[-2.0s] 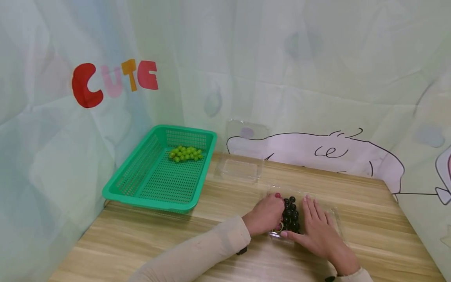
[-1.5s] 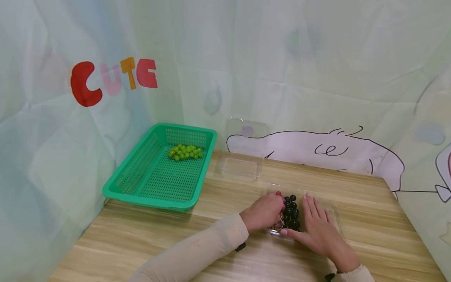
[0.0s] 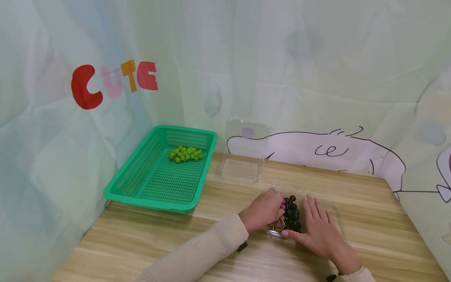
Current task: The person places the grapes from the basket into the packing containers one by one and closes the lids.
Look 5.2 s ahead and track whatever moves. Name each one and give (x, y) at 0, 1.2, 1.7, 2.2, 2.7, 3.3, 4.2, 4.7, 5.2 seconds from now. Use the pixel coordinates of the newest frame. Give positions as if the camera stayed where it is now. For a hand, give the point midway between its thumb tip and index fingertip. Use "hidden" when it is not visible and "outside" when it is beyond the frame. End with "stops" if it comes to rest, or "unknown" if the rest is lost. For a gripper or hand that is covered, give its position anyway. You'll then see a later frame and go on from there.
left hand: (272, 208) (257, 190) (257, 199) (258, 211) (258, 219) (259, 230) unknown

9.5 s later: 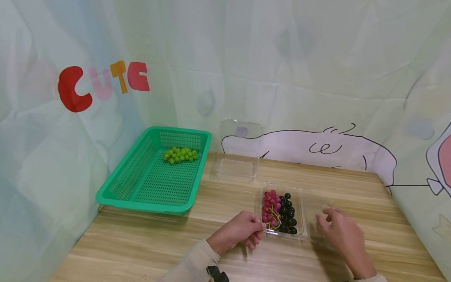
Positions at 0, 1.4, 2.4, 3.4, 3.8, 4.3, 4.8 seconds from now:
right hand: (310, 212) (330, 230) (335, 226) (342, 214) (342, 206) (335, 199) (325, 190)

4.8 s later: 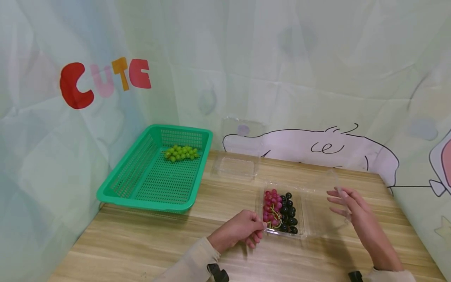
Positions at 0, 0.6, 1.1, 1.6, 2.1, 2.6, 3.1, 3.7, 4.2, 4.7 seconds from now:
clear plastic clamshell container: (302, 208) (299, 207) (297, 207) (295, 207) (291, 207) (288, 206) (285, 206) (283, 207) stops
left hand: (256, 227) (256, 227) (256, 227) (256, 227) (255, 226) (256, 226) (256, 226) (254, 223) (253, 219) (253, 217)
right hand: (327, 190) (320, 182) (315, 179) (310, 177) (304, 176) (301, 174) (294, 175) (287, 179) (283, 181) (279, 185)

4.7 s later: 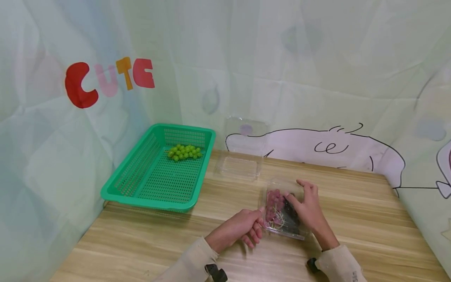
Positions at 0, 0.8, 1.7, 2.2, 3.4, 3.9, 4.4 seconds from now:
left hand: (256, 217) (256, 226) (257, 226) (255, 227) (254, 217) (255, 198) (256, 188)

